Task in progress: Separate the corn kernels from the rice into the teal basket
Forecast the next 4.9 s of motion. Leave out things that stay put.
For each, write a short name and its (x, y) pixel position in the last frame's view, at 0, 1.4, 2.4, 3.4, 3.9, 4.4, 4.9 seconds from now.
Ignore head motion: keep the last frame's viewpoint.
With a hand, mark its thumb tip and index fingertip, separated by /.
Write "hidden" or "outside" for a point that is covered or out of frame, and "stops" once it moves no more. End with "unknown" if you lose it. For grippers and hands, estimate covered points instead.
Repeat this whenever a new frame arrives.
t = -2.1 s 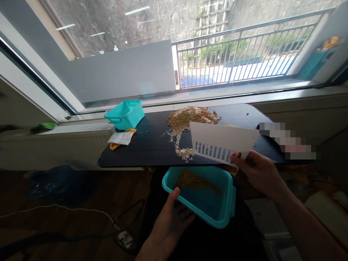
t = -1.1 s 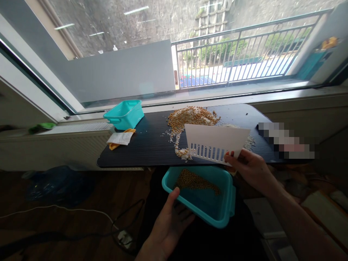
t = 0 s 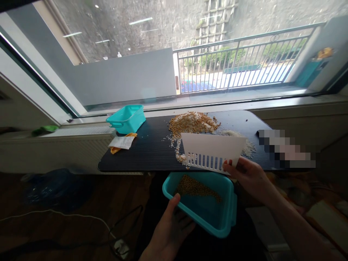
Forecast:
white slotted plastic scraper: (211, 152) (226, 152) (221, 153) (215, 154) (216, 155) (216, 152) (219, 153)
right hand: (221, 165)/(223, 166) (228, 166)/(233, 173) (226, 169)/(228, 170) (222, 170)/(224, 170) (223, 171)/(226, 172) (222, 167)/(225, 168) (225, 169)/(228, 169)

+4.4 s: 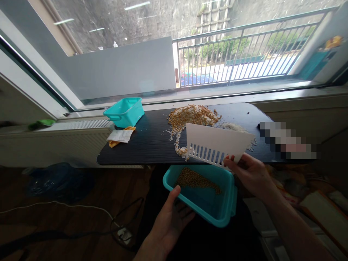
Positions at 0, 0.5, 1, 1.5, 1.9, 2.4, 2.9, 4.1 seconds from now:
white slotted plastic scraper: (217, 144) (220, 146) (222, 140) (215, 140) (212, 139) (217, 142) (215, 145) (214, 145)
right hand: (222, 159)/(225, 160) (226, 160)/(228, 161) (227, 154)/(231, 156) (221, 153)/(224, 154) (219, 150)/(222, 152) (224, 154)/(228, 155) (223, 156)/(226, 158) (221, 157)/(225, 159)

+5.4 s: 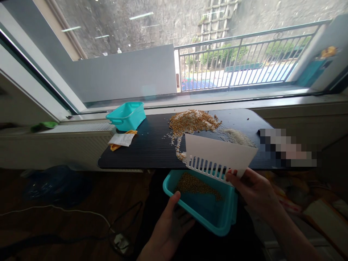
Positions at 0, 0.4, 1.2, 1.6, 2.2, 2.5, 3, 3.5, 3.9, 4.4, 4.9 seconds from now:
white slotted plastic scraper: (217, 157) (219, 149) (221, 146) (213, 150) (216, 151) (212, 151) (210, 156) (211, 150) (208, 151) (206, 149) (206, 149)
right hand: (226, 173)/(226, 173) (222, 164)/(225, 168) (226, 161)/(228, 164) (220, 164)/(221, 164) (221, 166)/(223, 165) (218, 165)/(219, 165) (218, 171)/(220, 171) (218, 163)/(220, 163) (218, 165)/(220, 166) (214, 160)/(218, 163) (215, 161)/(217, 162)

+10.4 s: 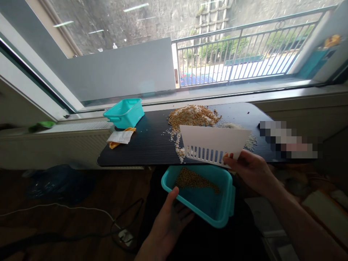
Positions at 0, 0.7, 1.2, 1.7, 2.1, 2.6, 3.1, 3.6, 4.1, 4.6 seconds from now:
white slotted plastic scraper: (212, 145) (222, 145) (221, 141) (220, 138) (210, 139) (210, 141) (215, 145) (213, 144) (210, 141) (208, 144)
right hand: (222, 158)/(224, 160) (227, 161)/(228, 164) (226, 156)/(229, 160) (223, 152)/(225, 155) (219, 149)/(223, 154) (220, 150)/(223, 154) (224, 157)/(227, 160) (222, 157)/(224, 159) (218, 152)/(222, 155) (217, 155)/(220, 156)

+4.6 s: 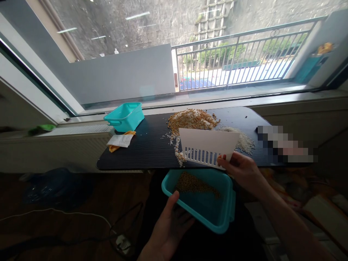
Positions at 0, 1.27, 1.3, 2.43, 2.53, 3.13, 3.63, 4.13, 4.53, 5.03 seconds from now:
right hand: (216, 159)/(219, 160) (215, 160)/(219, 162) (215, 160)/(219, 162) (224, 164)/(228, 169) (220, 165)/(223, 169) (218, 167)/(218, 168) (215, 161)/(216, 163) (215, 163)/(217, 166) (217, 168)/(219, 170) (214, 160)/(217, 162)

